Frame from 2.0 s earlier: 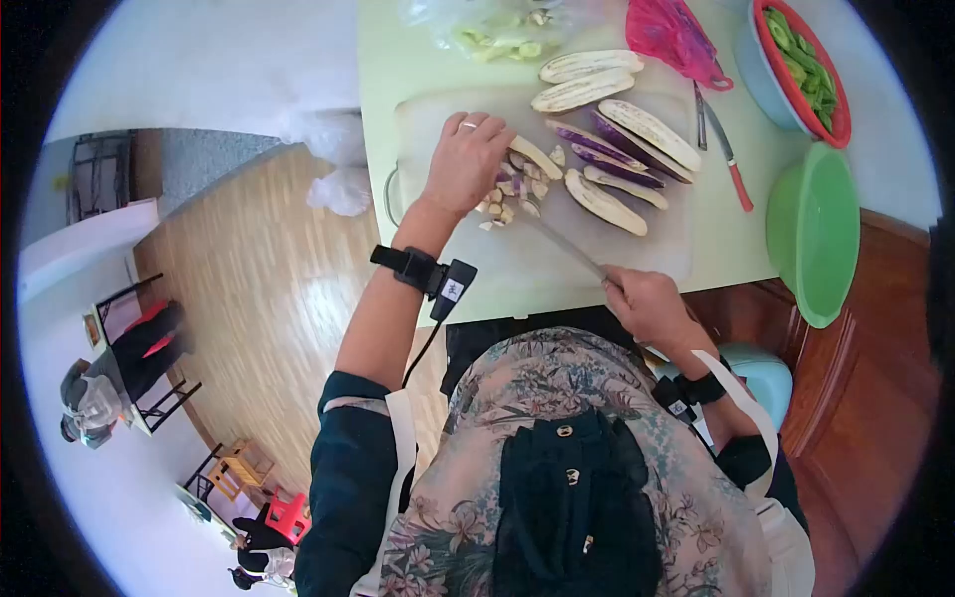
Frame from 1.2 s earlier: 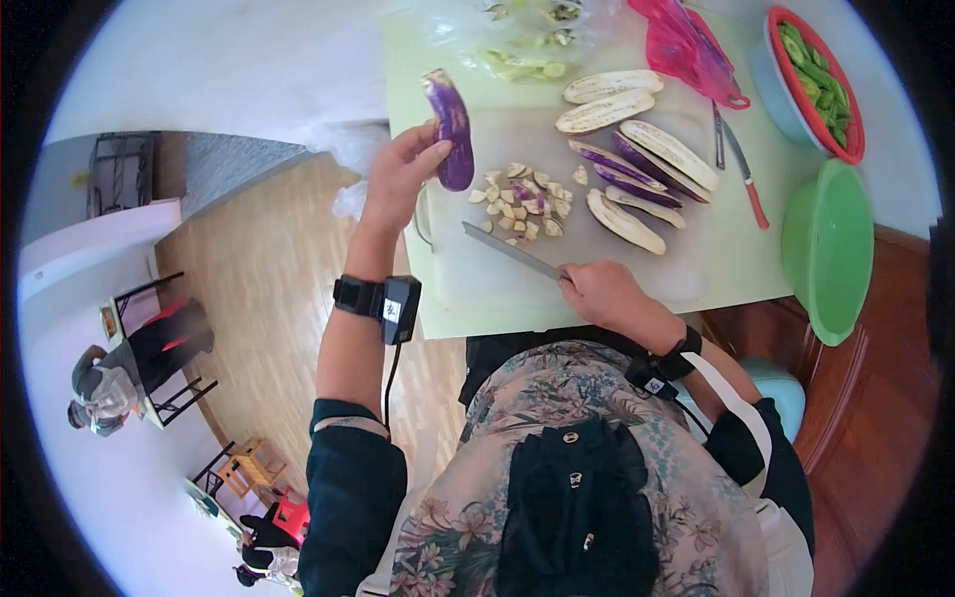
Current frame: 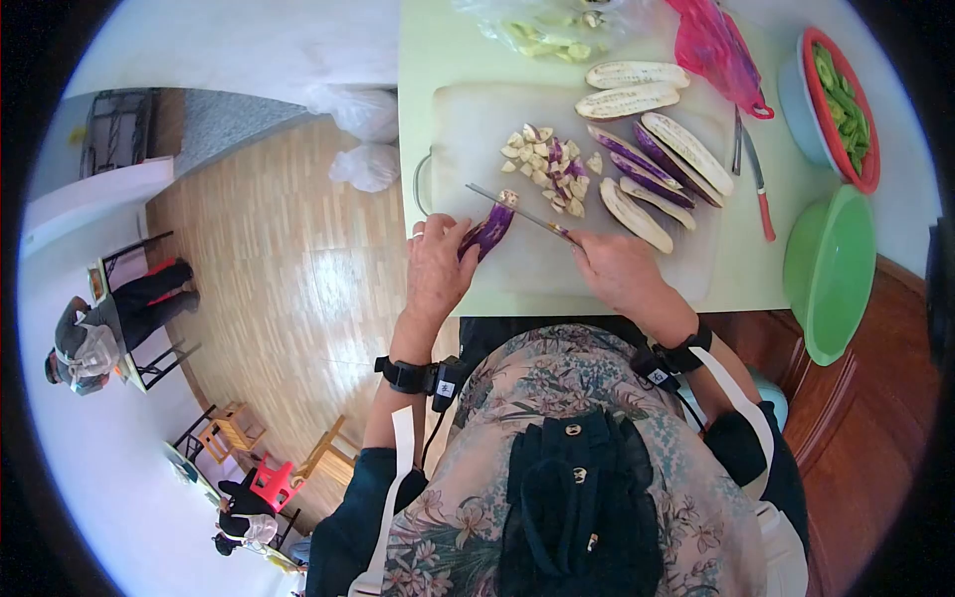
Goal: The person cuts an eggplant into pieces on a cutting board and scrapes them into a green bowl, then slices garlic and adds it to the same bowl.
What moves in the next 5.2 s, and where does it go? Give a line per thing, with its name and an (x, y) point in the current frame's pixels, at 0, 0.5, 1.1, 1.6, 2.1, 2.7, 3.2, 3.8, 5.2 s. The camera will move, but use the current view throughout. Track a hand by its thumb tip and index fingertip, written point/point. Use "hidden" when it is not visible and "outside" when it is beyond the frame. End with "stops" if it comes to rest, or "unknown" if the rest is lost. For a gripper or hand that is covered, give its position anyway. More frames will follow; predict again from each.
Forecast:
steel cleaver: (524, 213) (522, 214) (505, 207) (491, 193) (530, 224) (513, 217) (511, 199) (531, 228) (532, 233)
left hand: (470, 250)/(466, 221) (508, 230)/(506, 212) stops
right hand: (578, 254)/(578, 241) (584, 258)/(582, 238) (571, 250)/(572, 240) (555, 232)/(551, 222) (590, 267)/(588, 249) (581, 259)/(575, 241) (564, 240)/(561, 227) (589, 269)/(589, 252) (596, 274)/(594, 260)

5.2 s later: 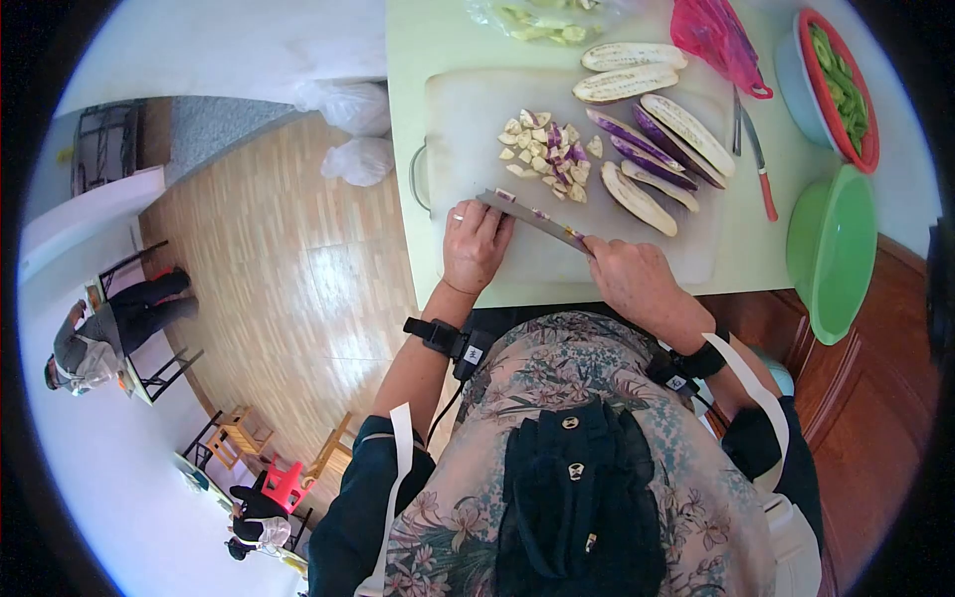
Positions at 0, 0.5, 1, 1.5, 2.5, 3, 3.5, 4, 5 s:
steel cleaver: (534, 221) (501, 206) (517, 205) (530, 223) (526, 224) (527, 226) (511, 194) (533, 214) (522, 202)
right hand: (602, 261)/(599, 246) (574, 246)/(567, 230) (578, 243)/(576, 230) (592, 261)/(591, 245) (589, 261)/(588, 245) (594, 265)/(586, 243) (569, 236)/(567, 228) (596, 254)/(594, 234) (583, 241)/(580, 227)

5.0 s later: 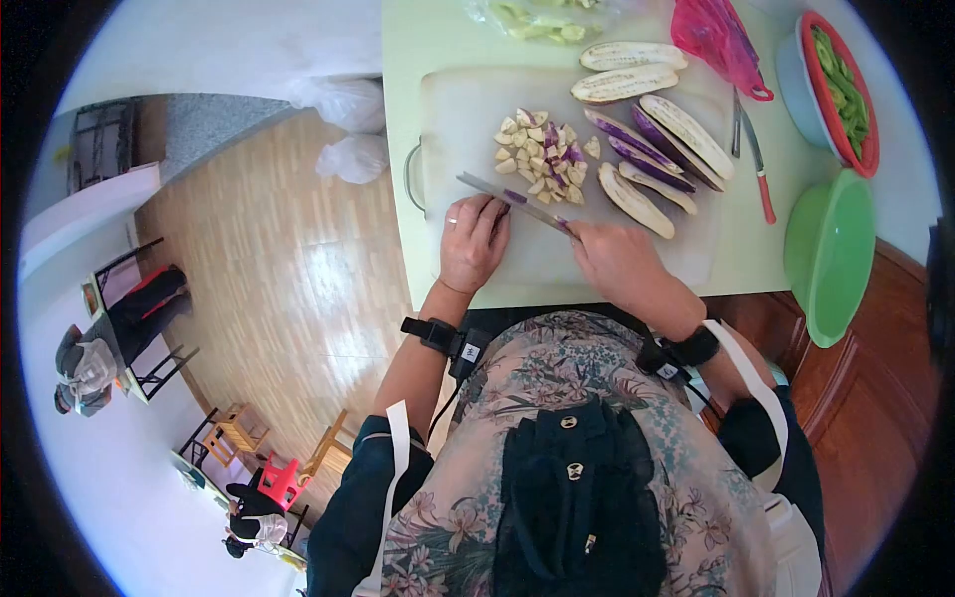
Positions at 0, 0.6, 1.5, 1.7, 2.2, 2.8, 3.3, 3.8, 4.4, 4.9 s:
steel cleaver: (518, 203) (514, 215) (529, 224) (527, 223) (499, 191) (525, 225) (527, 227) (497, 205) (525, 226) (529, 227)
right hand: (579, 243)/(576, 229) (584, 257)/(576, 236) (590, 263)/(590, 248) (591, 262)/(588, 245) (558, 235)/(551, 219) (587, 265)/(586, 250) (595, 269)/(585, 245) (559, 245)/(557, 230) (589, 264)/(587, 249) (592, 267)/(590, 247)

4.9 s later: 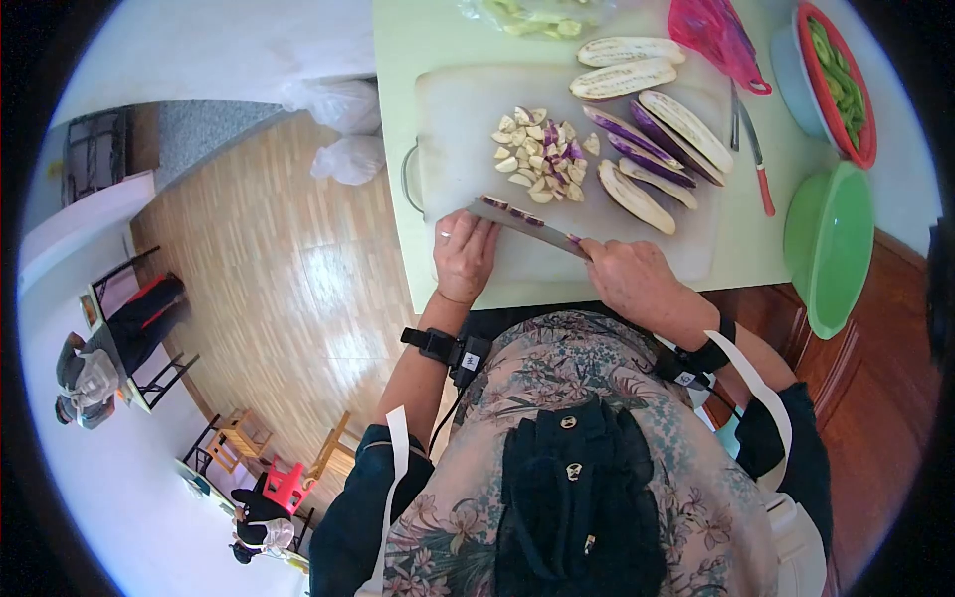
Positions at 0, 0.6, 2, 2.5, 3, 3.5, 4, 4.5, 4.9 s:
steel cleaver: (530, 227) (496, 199) (520, 230) (498, 196) (519, 235) (507, 232) (496, 200) (521, 231) (522, 237)
right hand: (594, 266)/(592, 245) (556, 242)/(560, 230) (593, 268)/(582, 245) (556, 240)/(555, 226) (581, 274)/(580, 254) (575, 269)/(569, 247) (555, 246)/(552, 233) (585, 269)/(584, 251) (587, 276)/(584, 252)

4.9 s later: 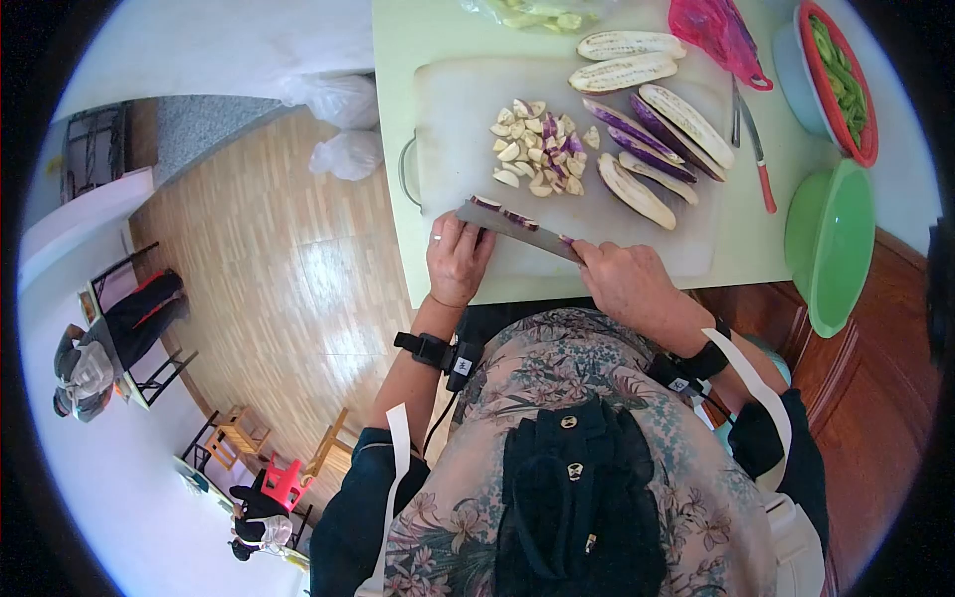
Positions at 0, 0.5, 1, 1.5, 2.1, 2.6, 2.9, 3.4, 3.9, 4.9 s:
steel cleaver: (521, 230) (514, 226) (501, 180) (526, 221) (506, 213) (504, 192) (520, 225) (514, 225) (500, 192) (477, 207)
right hand: (586, 270)/(584, 246) (587, 262)/(577, 239) (559, 231)/(558, 222) (590, 264)/(587, 244) (578, 255)/(574, 241) (563, 236)/(561, 224) (582, 269)/(581, 250) (577, 267)/(575, 248) (557, 237)/(556, 225) (548, 249)/(543, 235)

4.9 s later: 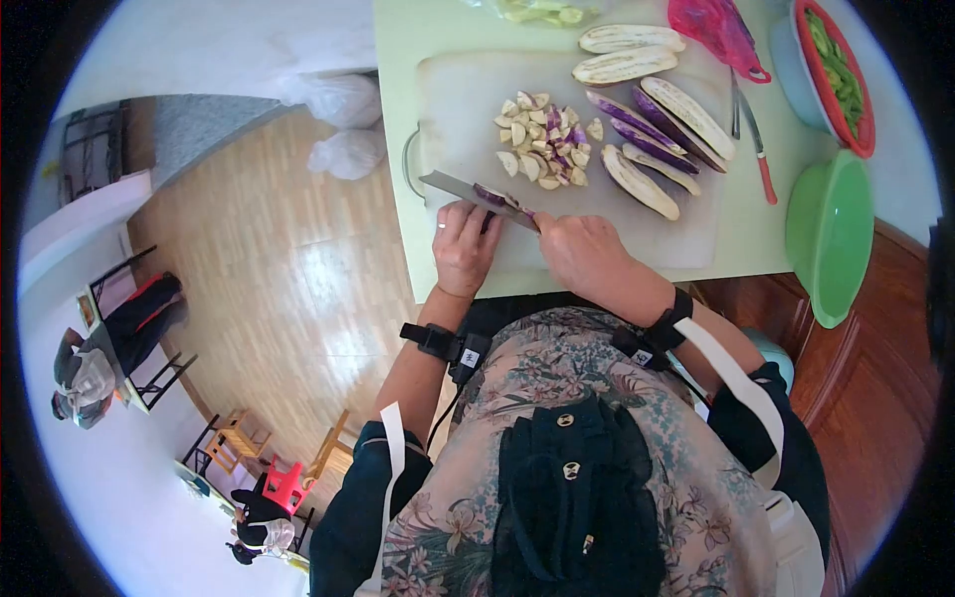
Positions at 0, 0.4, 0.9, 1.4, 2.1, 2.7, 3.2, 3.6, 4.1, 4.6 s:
steel cleaver: (482, 199) (513, 180) (522, 210) (518, 208) (479, 182) (522, 213) (508, 208) (482, 183) (517, 214) (518, 216)
right hand: (554, 240)/(549, 226) (570, 228)/(572, 220) (587, 248)/(586, 232) (586, 249)/(582, 228) (542, 219)/(539, 204) (586, 253)/(584, 236) (580, 248)/(576, 232) (541, 224)/(545, 216) (581, 253)/(584, 245) (583, 256)/(584, 246)

